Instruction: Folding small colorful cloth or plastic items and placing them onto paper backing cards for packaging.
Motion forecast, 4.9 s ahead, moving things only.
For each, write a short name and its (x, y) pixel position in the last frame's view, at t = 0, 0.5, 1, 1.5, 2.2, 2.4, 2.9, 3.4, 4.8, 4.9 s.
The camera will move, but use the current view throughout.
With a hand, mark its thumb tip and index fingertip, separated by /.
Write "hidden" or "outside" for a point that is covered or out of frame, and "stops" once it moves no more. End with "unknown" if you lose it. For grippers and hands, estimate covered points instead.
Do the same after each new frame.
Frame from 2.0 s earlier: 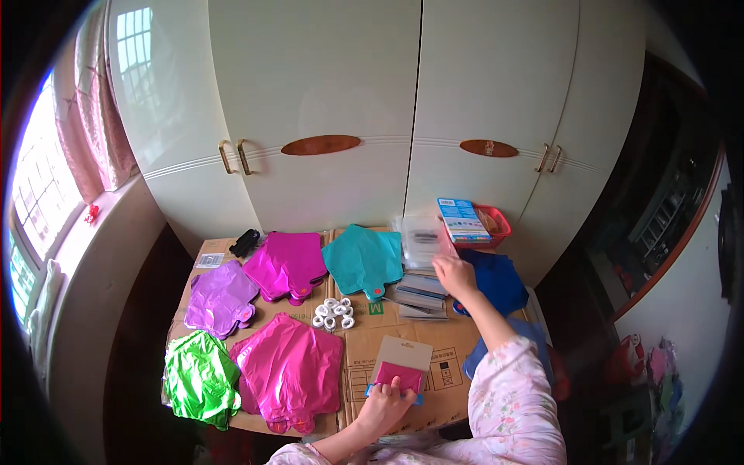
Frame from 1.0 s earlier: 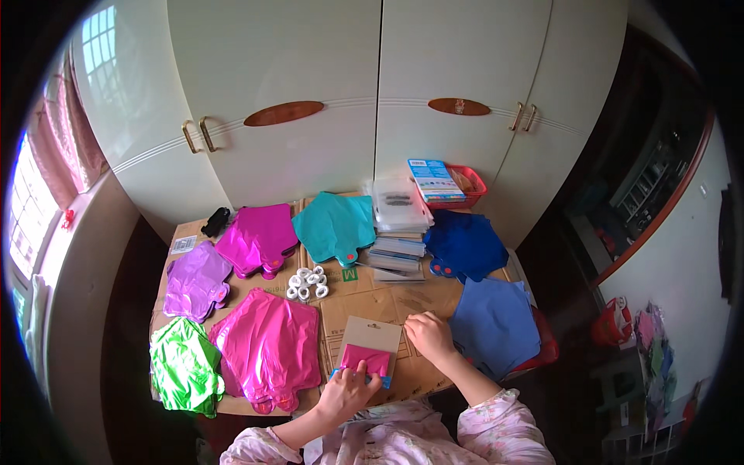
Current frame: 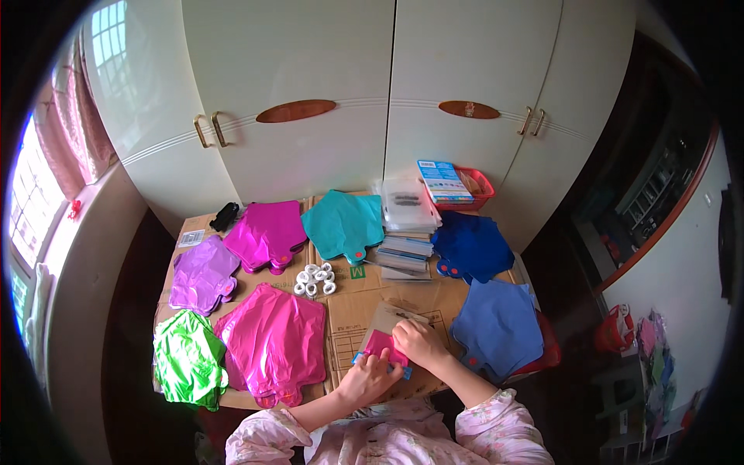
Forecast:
paper backing card with blue strip: (387, 337) (393, 327) (387, 324) (391, 317) (379, 320) (377, 318) (378, 318) (375, 321) (364, 313) (367, 312)
folded pink foil balloon: (385, 348) (391, 338) (384, 335) (391, 329) (379, 335) (377, 333) (378, 333) (376, 337) (366, 328) (369, 326)
clear plastic sleeve: (398, 322) (394, 323) (387, 321) (390, 313) (379, 317) (377, 315) (378, 314) (373, 319) (363, 311) (365, 310)
left hand: (385, 376)/(394, 365) (384, 366)/(394, 352) (380, 367)/(390, 348) (373, 365)/(379, 348) (354, 353)/(360, 354) (352, 353)/(358, 354) (356, 354)/(357, 354) (361, 357)/(360, 354) (353, 354)/(356, 354) (354, 353)/(356, 354)
right hand: (397, 336)/(401, 335) (427, 323)/(438, 308) (398, 360)/(394, 346) (413, 351)/(410, 348) (408, 353)/(403, 352) (407, 352)/(402, 352) (407, 352)/(403, 349) (391, 351)/(397, 349) stops

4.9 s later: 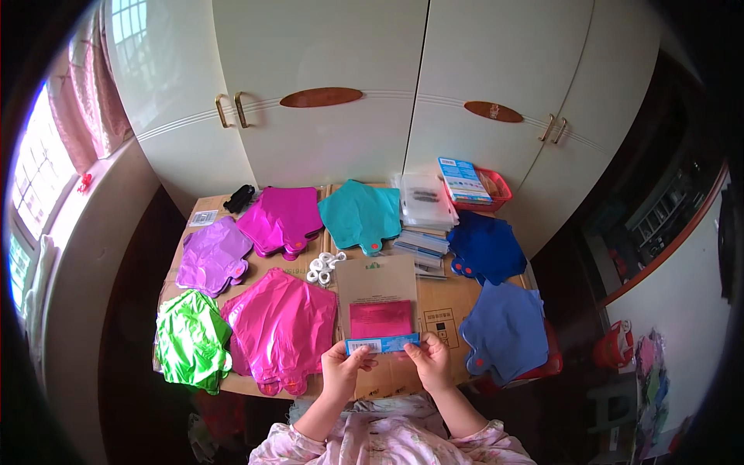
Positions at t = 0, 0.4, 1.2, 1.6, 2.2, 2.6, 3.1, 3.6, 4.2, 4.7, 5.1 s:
paper backing card with blue strip: (380, 305) (384, 307) (381, 348) (380, 348) (385, 334) (382, 333) (382, 332) (373, 322) stops
folded pink foil balloon: (381, 319) (384, 319) (372, 355) (370, 356) (379, 341) (378, 339) (376, 339) (371, 330) stops
clear plastic sleeve: (379, 302) (384, 305) (386, 346) (384, 347) (387, 332) (382, 331) (382, 331) (373, 321) stops
thin clear straw: hidden hidden hidden hidden hidden hidden hidden hidden (415, 248) (388, 368) (396, 348)
left hand: (364, 345)/(366, 347) (365, 347)/(366, 347) (346, 365)/(350, 359) (346, 365)/(349, 356) (356, 359)/(333, 335) (360, 369)/(367, 358) (359, 372)/(368, 359) (368, 364)/(373, 349) (364, 362)/(372, 345) (363, 360)/(366, 350) (363, 362)/(365, 354)
right hand: (407, 345)/(406, 341) (402, 354)/(407, 335) (432, 327)/(425, 327) (430, 335)/(425, 329) (415, 318)/(413, 317) (403, 340)/(399, 330) (406, 344)/(402, 341) (430, 259)/(427, 260) (433, 265)/(434, 263) (400, 391)/(397, 388) (396, 372)/(396, 368)

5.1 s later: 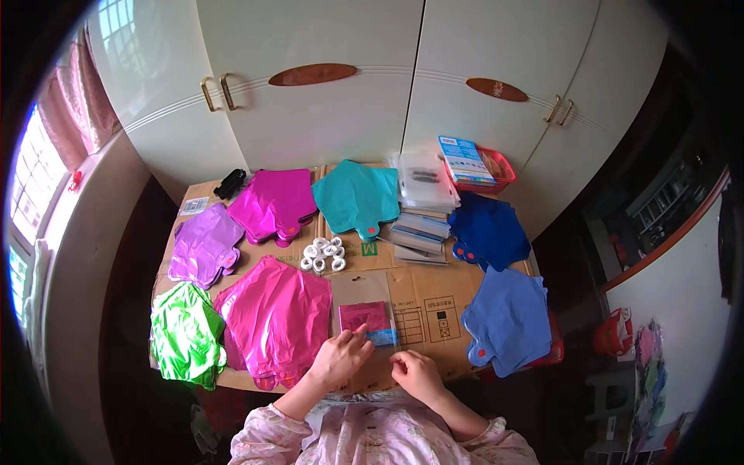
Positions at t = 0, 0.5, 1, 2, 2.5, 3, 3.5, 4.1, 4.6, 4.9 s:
folded pink foil balloon: (364, 317) (367, 317) (364, 317) (361, 320) (361, 321) (362, 321) (361, 320) (362, 320) (363, 320) (378, 323)
thin clear straw: (394, 338) (390, 316) (387, 300) (383, 302) (383, 304) (384, 304) (384, 304) (383, 304) (384, 306) hidden
left hand: (361, 354)/(363, 345) (362, 348)/(368, 339) (362, 350)/(363, 341) (390, 360)/(390, 357) (298, 351)/(294, 349) (338, 367)/(344, 354) (340, 361)/(343, 350) (342, 347)/(335, 348) (351, 344)/(334, 338) (358, 342)/(359, 339)
right hand: (395, 363)/(394, 359) (397, 359)/(394, 345) (397, 336)/(387, 327) (400, 346)/(385, 328) (390, 353)/(384, 328) (392, 352)/(393, 338) (391, 351)/(390, 340) (388, 341)/(393, 335) (390, 335)/(398, 313) (405, 338)/(404, 338)

